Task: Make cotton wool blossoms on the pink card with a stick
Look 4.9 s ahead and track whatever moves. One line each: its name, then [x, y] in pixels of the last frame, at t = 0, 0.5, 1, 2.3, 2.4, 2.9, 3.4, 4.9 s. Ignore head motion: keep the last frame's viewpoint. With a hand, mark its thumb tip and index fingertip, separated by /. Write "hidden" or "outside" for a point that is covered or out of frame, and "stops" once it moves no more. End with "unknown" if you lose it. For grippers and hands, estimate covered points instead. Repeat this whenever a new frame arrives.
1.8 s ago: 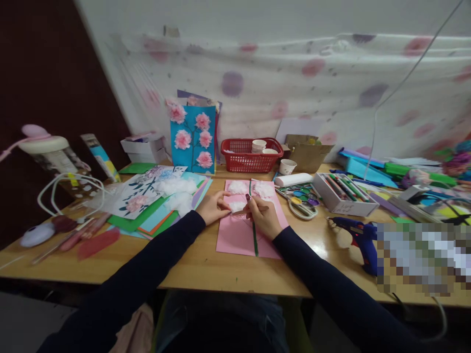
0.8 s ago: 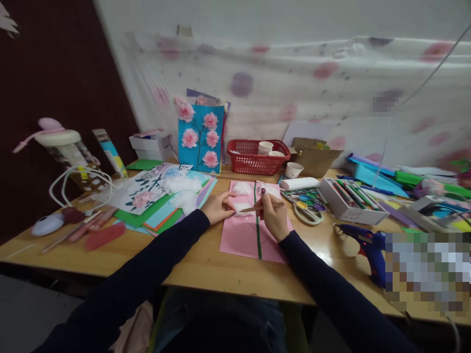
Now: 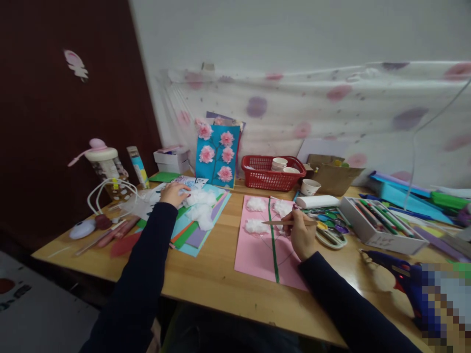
thin wooden stick: [284, 223] [282, 224] [285, 218] [279, 225] [281, 224] [279, 227] [280, 224] [272, 230]
small cotton wool tuft: hidden hidden [240, 205] [258, 228] [256, 227] stops
left hand: [186, 194]/[189, 191] [190, 196]/[192, 197] [243, 204]/[238, 197] [260, 229]/[254, 219] [259, 229]/[253, 217] [260, 231]/[255, 221] [257, 225]/[253, 216] [252, 231]/[254, 217]
right hand: [294, 208]/[286, 222] [291, 209]/[283, 223] [296, 207]/[288, 219] [290, 209]/[282, 223] [293, 209]/[286, 222] [287, 210]/[281, 224] [293, 208]/[285, 222] [273, 215]/[268, 230]

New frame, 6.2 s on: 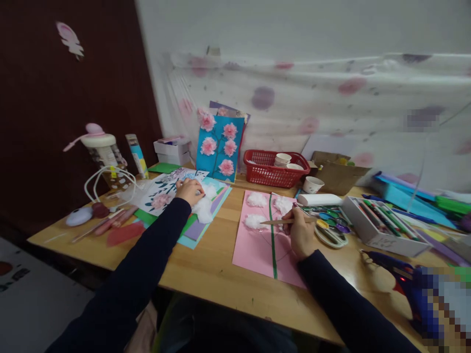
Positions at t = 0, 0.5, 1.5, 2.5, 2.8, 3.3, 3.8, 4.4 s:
thin wooden stick: [282, 222] [282, 221] [275, 227] [279, 226] [276, 226] [280, 223] [273, 225] [272, 227]
small cotton wool tuft: hidden [206, 183] [252, 229] [254, 229] [252, 229] [249, 220] [252, 228] [254, 227]
left hand: [205, 194]/[203, 195] [206, 184]/[202, 182] [255, 232]/[257, 220] [253, 233]/[255, 217] [253, 233]/[256, 218] [248, 222]/[248, 208] [250, 226]/[254, 207] [254, 226]/[259, 209]
right hand: [294, 208]/[288, 221] [295, 206]/[288, 220] [286, 209]/[281, 224] [290, 209]/[286, 224] [287, 210]/[282, 225] [295, 206]/[285, 222] [281, 207]/[274, 223] [284, 209]/[276, 225]

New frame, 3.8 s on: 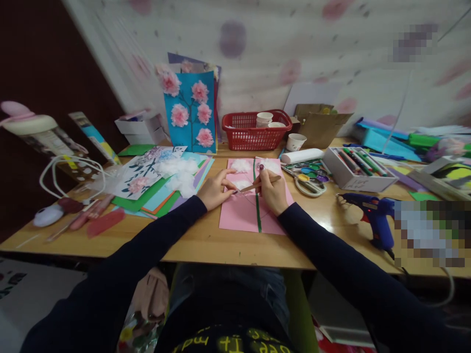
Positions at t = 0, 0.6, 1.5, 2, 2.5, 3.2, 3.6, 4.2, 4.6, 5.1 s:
thin wooden stick: [255, 186] [254, 188] [251, 190] [263, 181] [266, 180] [266, 180] [266, 180] [265, 181] [265, 181] [263, 185]
small cotton wool tuft: hidden hidden hidden hidden hidden hidden hidden [179, 163] [183, 163] [239, 190]
left hand: [234, 192]/[236, 173] [238, 191]/[241, 174] [236, 192]/[243, 175] [231, 186]/[239, 171] [159, 153]/[161, 151] [186, 173]/[183, 172] [185, 173]/[181, 172] [182, 166]/[177, 157] [186, 167]/[182, 154] [240, 188]/[235, 176]
right hand: [261, 167]/[256, 185] [264, 168]/[258, 186] [256, 170]/[253, 187] [274, 162]/[267, 179] [277, 162]/[271, 178] [276, 163]/[270, 178] [276, 163]/[269, 178] [276, 164]/[270, 178] [275, 163]/[269, 179] [266, 167]/[262, 185]

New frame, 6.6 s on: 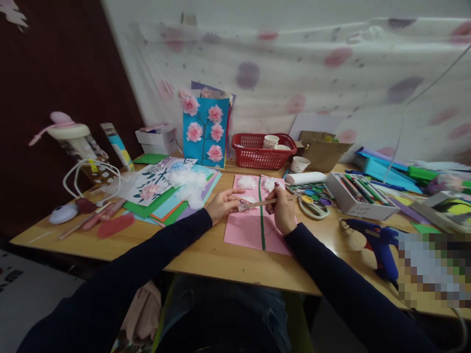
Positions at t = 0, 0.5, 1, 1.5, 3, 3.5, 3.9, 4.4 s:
small cotton wool tuft: [244, 205] [245, 208] [244, 209] [239, 204] [258, 206] [257, 206] hidden hidden
left hand: [245, 205]/[244, 193] [248, 212]/[245, 194] [248, 210]/[248, 194] [238, 205]/[235, 188] [255, 204]/[262, 184] [253, 204]/[261, 185] [254, 202]/[259, 183] [253, 197]/[253, 179]
right hand: [276, 187]/[270, 200] [279, 186]/[276, 200] [275, 187]/[270, 202] [282, 184]/[276, 198] [280, 185]/[271, 200] [282, 184]/[273, 200] [287, 184]/[275, 199] [286, 183]/[276, 199]

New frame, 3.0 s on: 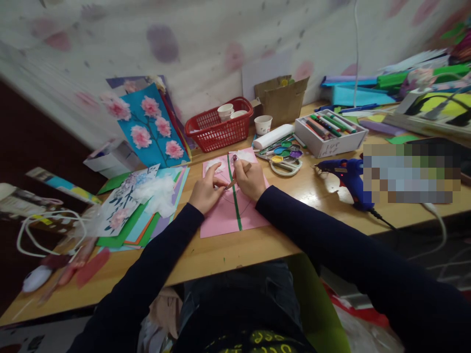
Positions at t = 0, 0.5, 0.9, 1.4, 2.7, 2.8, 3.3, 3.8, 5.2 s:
left hand: [223, 187]/[222, 164] [222, 188]/[222, 166] [221, 186]/[218, 165] [217, 181]/[209, 164] [220, 188]/[220, 171] [215, 185]/[214, 170] [193, 184]/[193, 175] [145, 183]/[146, 178] [187, 189]/[185, 177]
right hand: [236, 159]/[235, 177] [237, 158]/[236, 177] [241, 155]/[238, 175] [239, 155]/[238, 175] [233, 160]/[234, 178] [232, 161]/[233, 179] [229, 162]/[233, 179] [246, 155]/[244, 168] [240, 155]/[238, 170]

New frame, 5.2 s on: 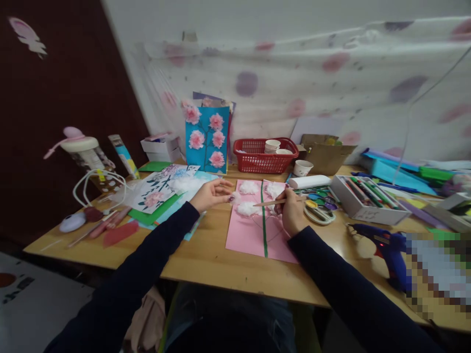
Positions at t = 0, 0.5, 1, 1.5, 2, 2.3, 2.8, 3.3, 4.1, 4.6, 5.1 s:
thin wooden stick: [275, 202] [274, 208] [269, 209] [271, 207] [272, 207] [274, 205] [272, 206] [269, 212] [270, 211] [274, 207] [276, 207]
small cotton wool tuft: [234, 197] [250, 211] [247, 214] [247, 210] [247, 214] [248, 214] [247, 214] [250, 222] [250, 222] [247, 210] [258, 212]
left hand: [233, 199]/[231, 188] [250, 212]/[250, 196] [249, 213]/[249, 202] [250, 208]/[248, 202] [249, 215]/[247, 199] [248, 216]/[248, 199] [248, 215]/[247, 197] [251, 225]/[253, 201] [251, 224]/[251, 203] [250, 206]/[246, 192] [255, 212]/[264, 200]
right hand: [286, 188]/[281, 201] [278, 191]/[275, 206] [278, 191]/[275, 206] [281, 191]/[277, 204] [282, 190]/[280, 204] [286, 191]/[283, 201] [280, 191]/[281, 201] [272, 193]/[274, 206] [272, 194]/[273, 206] [282, 189]/[276, 203] [283, 188]/[275, 204]

